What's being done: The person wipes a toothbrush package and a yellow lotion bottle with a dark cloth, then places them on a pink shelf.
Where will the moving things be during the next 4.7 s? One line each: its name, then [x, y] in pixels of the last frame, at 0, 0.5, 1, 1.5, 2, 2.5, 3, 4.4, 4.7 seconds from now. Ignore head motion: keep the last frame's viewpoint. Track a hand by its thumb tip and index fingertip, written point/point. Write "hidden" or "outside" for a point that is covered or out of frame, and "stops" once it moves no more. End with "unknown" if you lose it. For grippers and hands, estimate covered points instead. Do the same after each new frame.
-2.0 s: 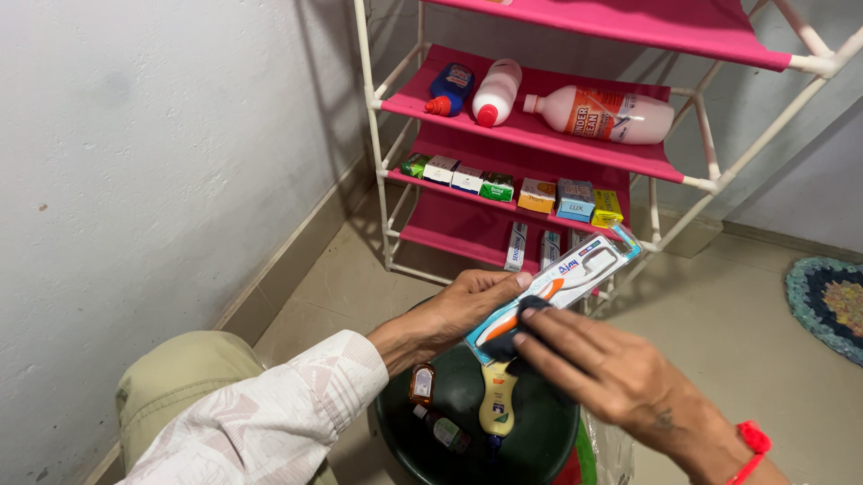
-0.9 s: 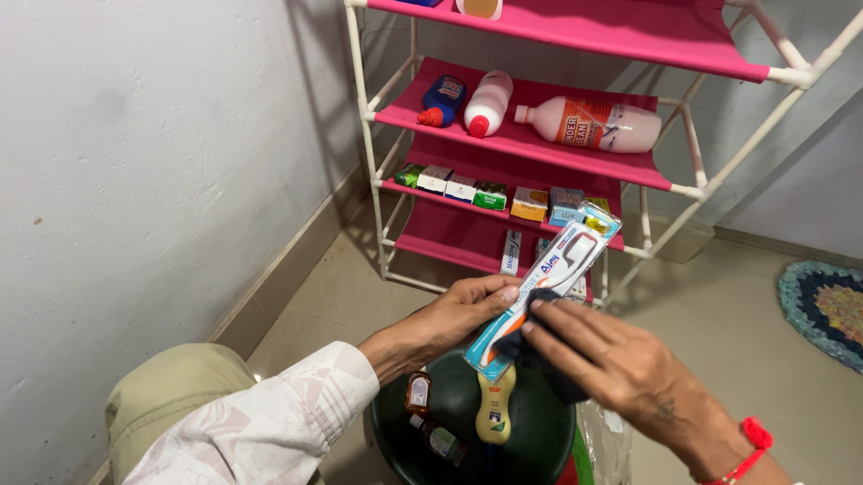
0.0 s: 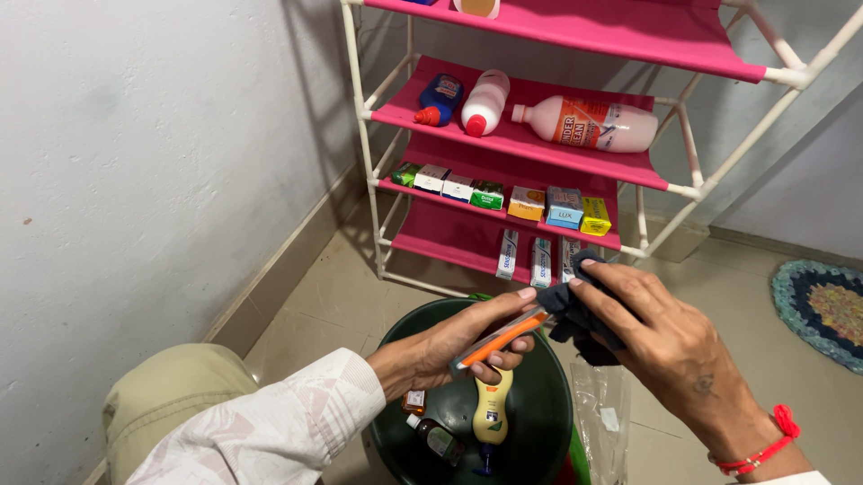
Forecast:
orange toothbrush in package: [534, 315] [534, 328] [541, 323] [530, 317] [538, 318] [524, 307] [545, 329] [473, 236] [472, 244]
dark cloth: [580, 310] [545, 338] [589, 316] [537, 334] [571, 328] [581, 310] [568, 313] [559, 382] [565, 384]
left hand: [527, 287]/[537, 334] [501, 268]/[532, 346] [517, 278]/[552, 340] [513, 279]/[537, 335] [515, 276]/[547, 334] [522, 297]/[534, 315] [537, 318]/[550, 321] [463, 240]/[472, 229] [464, 247]/[468, 245]
right hand: [595, 336]/[578, 279] [562, 361]/[533, 316] [604, 335]/[587, 277] [560, 356]/[523, 318] [589, 344]/[562, 298] [591, 323]/[583, 272] [567, 328]/[551, 284] [553, 382]/[523, 343] [556, 346]/[555, 327]

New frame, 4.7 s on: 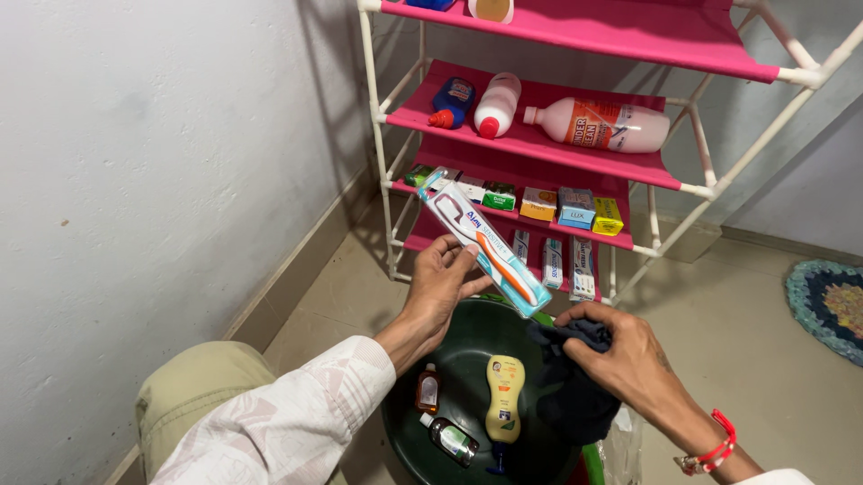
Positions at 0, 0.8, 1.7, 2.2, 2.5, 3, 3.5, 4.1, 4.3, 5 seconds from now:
orange toothbrush in package: [483, 242] [514, 252] [462, 262] [435, 288] [455, 312] [461, 272] [506, 233] [515, 225] stops
dark cloth: [574, 380] [569, 360] [548, 342] [552, 340] [545, 348] [495, 372] [505, 332] [505, 305] [501, 305] [505, 325]
left hand: [475, 246]/[478, 244] [496, 270]/[493, 280] [491, 287]/[496, 277] [447, 298]/[458, 303] [467, 338]/[471, 331] [468, 315]/[465, 309] [492, 286]/[485, 277] [498, 259]/[494, 252] [496, 259]/[492, 250] [493, 278]/[486, 271]
right hand: [566, 343]/[564, 325] [571, 303]/[558, 314] [572, 285]/[553, 288] [569, 284]/[556, 293] [550, 292]/[541, 299] [484, 325]/[478, 324] [506, 298]/[504, 293] [509, 268]/[511, 264] [507, 269]/[508, 266] [515, 288]/[521, 298]

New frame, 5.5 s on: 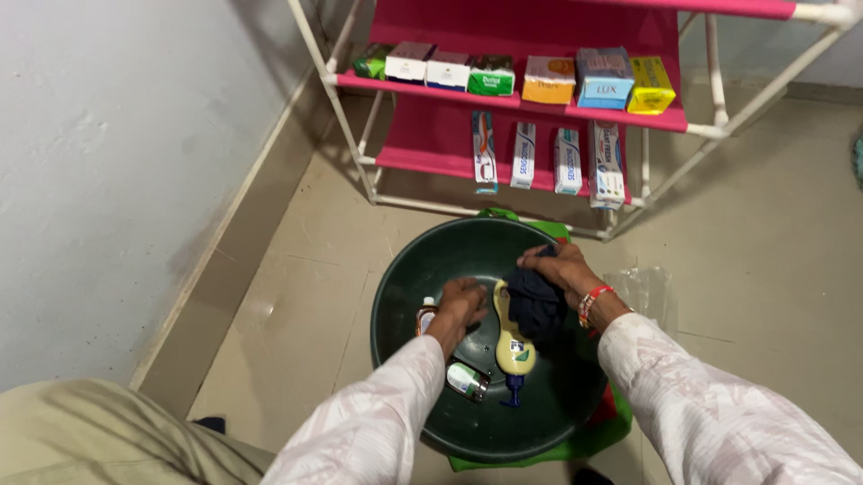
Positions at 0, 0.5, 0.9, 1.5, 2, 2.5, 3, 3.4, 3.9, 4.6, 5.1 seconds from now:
dark cloth: [535, 299] [532, 371] [530, 374] [564, 351] [647, 301] [718, 281] [744, 224] [697, 149] [631, 228] [638, 279] outside
yellow lotion pump bottle: [512, 334] [506, 312] [508, 312] [495, 287] [531, 300] [509, 331] [519, 336] [557, 382] [509, 351] [544, 384] [577, 321]
left hand: [485, 289]/[477, 281] [502, 324]/[488, 319] [502, 319]/[502, 331] [502, 307]/[483, 297] [506, 346]/[512, 252] [559, 351]/[552, 270] [536, 299]/[543, 284] [562, 398]/[548, 236] [429, 243]/[555, 234] [506, 262]/[589, 281] [465, 231]/[583, 274]
right hand: [525, 263]/[526, 260] [510, 346]/[537, 323] [509, 338]/[537, 346] [525, 325]/[539, 297] [578, 321]/[549, 253] [677, 174]/[669, 97] outside/[812, 87] [675, 316]/[618, 109] [658, 354]/[560, 194] [641, 381]/[580, 229] outside

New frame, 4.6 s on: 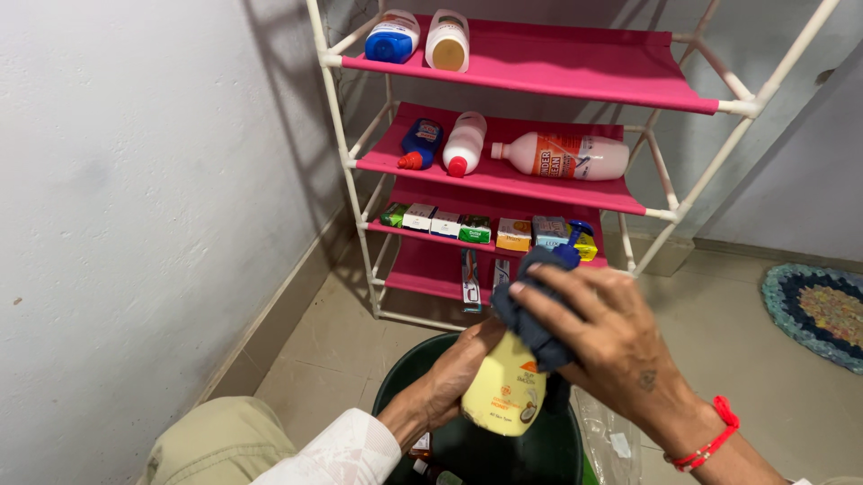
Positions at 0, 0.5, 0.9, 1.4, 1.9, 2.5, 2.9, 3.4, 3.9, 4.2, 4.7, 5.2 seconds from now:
dark cloth: [537, 307] [493, 377] [572, 297] [545, 313] [550, 315] [567, 311] [614, 308] [614, 315] [540, 345] [526, 361] [547, 326] [523, 364]
yellow lotion pump bottle: [515, 357] [524, 326] [525, 353] [515, 356] [517, 358] [514, 354] [525, 363] [513, 341] [507, 329] [507, 335] [512, 338] [508, 326]
left hand: [500, 312]/[534, 329] [486, 298]/[530, 321] [502, 310]/[544, 332] [500, 315]/[536, 328] [514, 322]/[540, 314] [510, 321]/[539, 321] [524, 340]/[544, 336] [505, 309]/[535, 320] [486, 300]/[524, 305] [480, 298]/[523, 315] [487, 296]/[530, 316] [478, 287]/[528, 306]
right hand: [546, 348]/[519, 289] [503, 418]/[466, 401] [571, 332]/[553, 266] [553, 347]/[519, 306] [560, 356]/[526, 308] [560, 353]/[543, 289] [599, 286]/[611, 236] [603, 278]/[614, 248] [550, 372]/[515, 317] [540, 381]/[506, 332] [552, 352]/[526, 297] [542, 378]/[509, 336]

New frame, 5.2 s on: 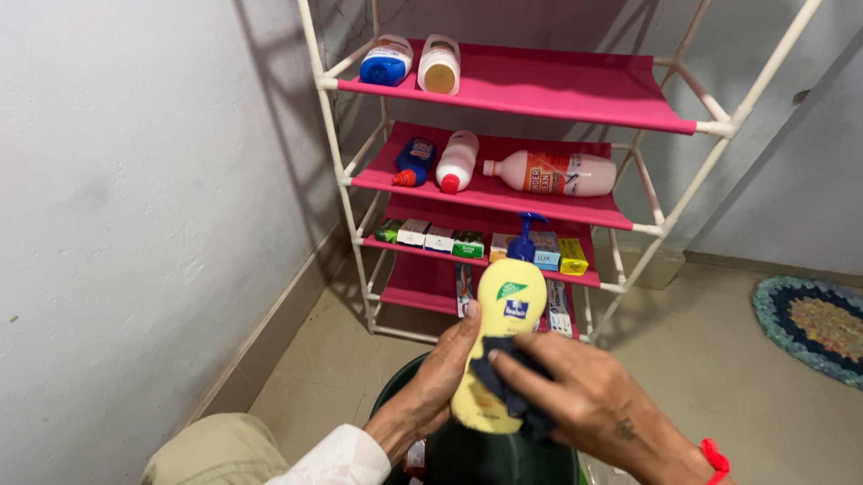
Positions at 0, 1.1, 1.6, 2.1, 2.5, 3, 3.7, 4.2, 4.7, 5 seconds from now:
dark cloth: [515, 381] [558, 337] [510, 403] [524, 379] [570, 331] [509, 412] [580, 331] [511, 394] [529, 363] [550, 354]
yellow lotion pump bottle: [500, 342] [508, 354] [487, 336] [498, 355] [501, 368] [487, 348] [510, 385] [487, 348] [503, 363] [508, 371]
left hand: [470, 304]/[519, 322] [479, 308]/[528, 332] [480, 305]/[503, 305] [479, 312]/[510, 336] [486, 320]/[521, 349] [469, 305]/[506, 338] [504, 331]/[532, 362] [461, 308]/[501, 328] [480, 325]/[514, 334] [494, 323]/[534, 352]
right hand: [534, 395]/[501, 353] [572, 358]/[541, 296] [549, 440]/[488, 386] [539, 393]/[506, 341] [575, 334]/[549, 280] [514, 442]/[476, 387] [579, 334]/[555, 281] [504, 407]/[486, 363] [524, 373]/[503, 325] [545, 345]/[540, 298]

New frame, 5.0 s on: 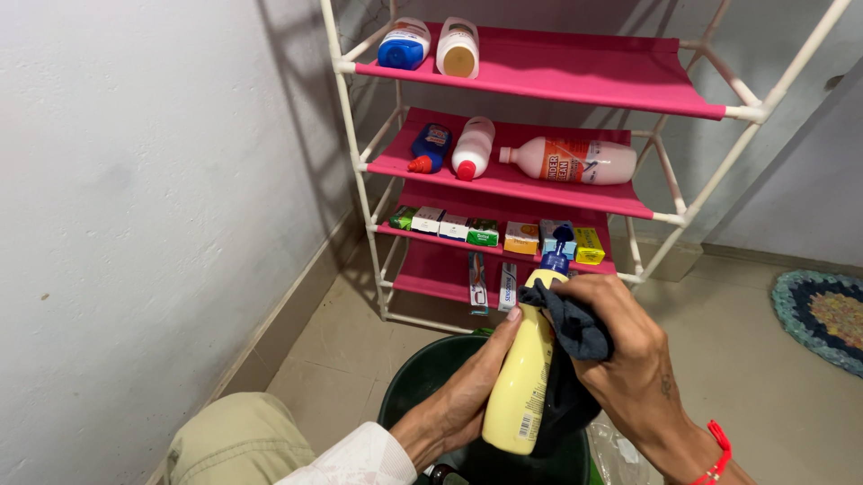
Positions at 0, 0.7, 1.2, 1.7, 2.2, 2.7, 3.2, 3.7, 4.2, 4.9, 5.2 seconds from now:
dark cloth: [572, 344] [571, 364] [529, 396] [572, 366] [593, 350] [566, 381] [587, 357] [568, 350] [543, 388] [543, 397] [575, 379]
yellow lotion pump bottle: [526, 360] [526, 362] [524, 342] [529, 342] [529, 342] [527, 343] [536, 355] [531, 350] [525, 337] stops
left hand: [513, 311]/[552, 342] [512, 309]/[554, 332] [505, 305]/[548, 324] [500, 301]/[553, 320] [500, 303]/[551, 324] [500, 306]/[552, 322] [520, 322]/[559, 331] [514, 315]/[554, 326] [498, 299]/[547, 320] [489, 293]/[546, 307] [486, 295]/[544, 307]
right hand: [567, 334]/[562, 287] [565, 358]/[541, 314] [538, 425]/[503, 388] [569, 374]/[552, 321] [580, 365]/[562, 307] [567, 385]/[542, 347] [594, 369]/[562, 303] [566, 378]/[540, 320] [554, 412]/[516, 375] [556, 417]/[523, 380] [577, 388]/[551, 338]

